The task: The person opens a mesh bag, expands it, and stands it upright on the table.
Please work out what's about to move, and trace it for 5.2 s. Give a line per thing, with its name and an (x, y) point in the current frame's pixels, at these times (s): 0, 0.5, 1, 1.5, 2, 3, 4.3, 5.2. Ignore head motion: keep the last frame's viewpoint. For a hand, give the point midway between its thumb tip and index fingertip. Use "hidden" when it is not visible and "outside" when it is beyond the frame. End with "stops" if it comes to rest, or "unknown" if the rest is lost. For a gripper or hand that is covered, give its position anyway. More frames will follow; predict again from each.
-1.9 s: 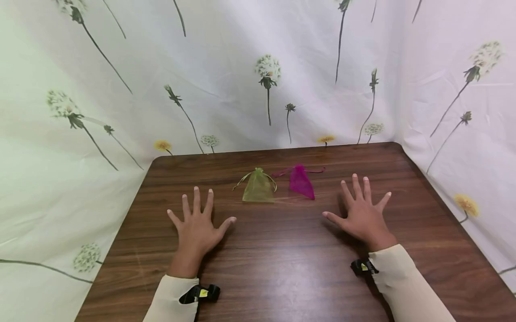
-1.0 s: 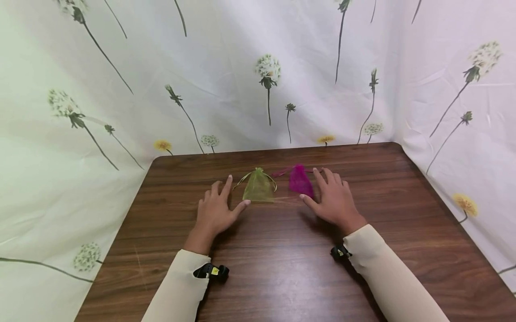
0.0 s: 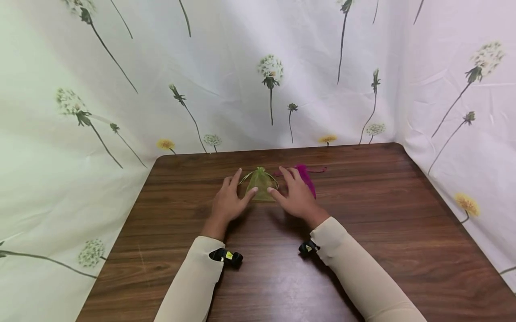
green mesh drawstring bag: (260, 186) (260, 186) (260, 184) (259, 186) (260, 188) (262, 197) (263, 212) (270, 220)
left hand: (239, 178) (240, 179) (243, 178) (244, 179) (246, 184) (245, 192) (248, 187) (254, 197)
right hand: (264, 178) (257, 180) (257, 179) (257, 179) (258, 184) (257, 179) (257, 188) (260, 194)

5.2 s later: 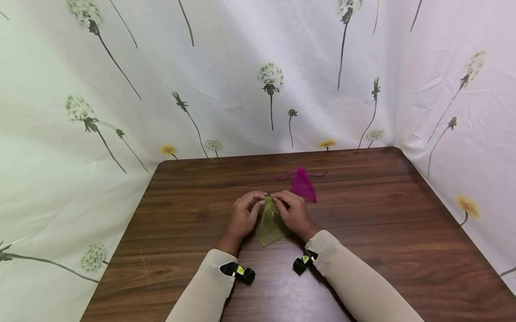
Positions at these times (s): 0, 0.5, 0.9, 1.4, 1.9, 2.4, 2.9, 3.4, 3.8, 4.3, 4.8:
green mesh drawstring bag: (271, 223) (269, 219) (268, 217) (270, 221) (273, 222) (268, 220) (269, 216) (269, 218) (270, 217) (268, 211) (269, 208)

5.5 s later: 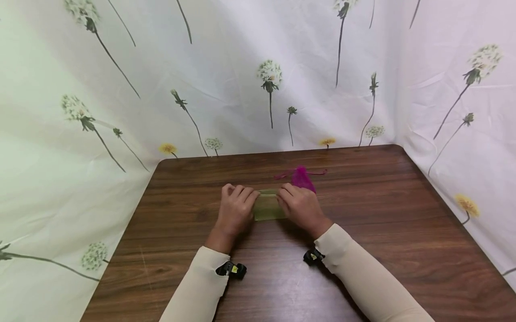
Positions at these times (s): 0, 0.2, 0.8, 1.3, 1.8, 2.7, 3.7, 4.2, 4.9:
left hand: (245, 193) (246, 193) (246, 194) (249, 190) (243, 190) (241, 199) (252, 207) stops
right hand: (267, 195) (269, 194) (271, 192) (271, 191) (273, 181) (270, 197) (265, 210) stops

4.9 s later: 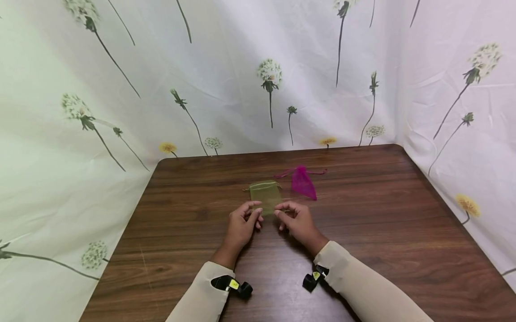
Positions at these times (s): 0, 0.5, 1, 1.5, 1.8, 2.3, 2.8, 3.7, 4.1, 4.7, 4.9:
right hand: (265, 211) (266, 209) (269, 208) (268, 208) (269, 207) (268, 209) (269, 207) (273, 209) stops

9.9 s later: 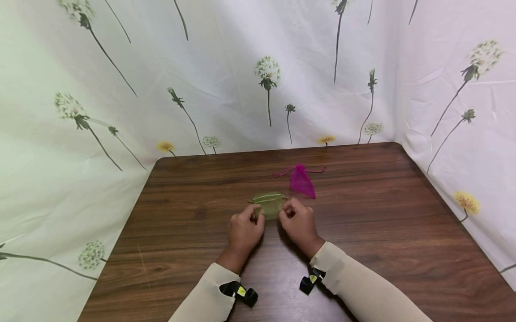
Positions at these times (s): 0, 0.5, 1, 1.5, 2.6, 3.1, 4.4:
green mesh drawstring bag: (269, 206) (270, 207) (269, 206) (269, 205) (268, 205) (266, 197) (265, 192)
left hand: (250, 209) (251, 209) (248, 208) (250, 206) (246, 206) (246, 204) (246, 197)
right hand: (273, 211) (272, 211) (274, 209) (274, 210) (272, 205) (270, 203) (269, 198)

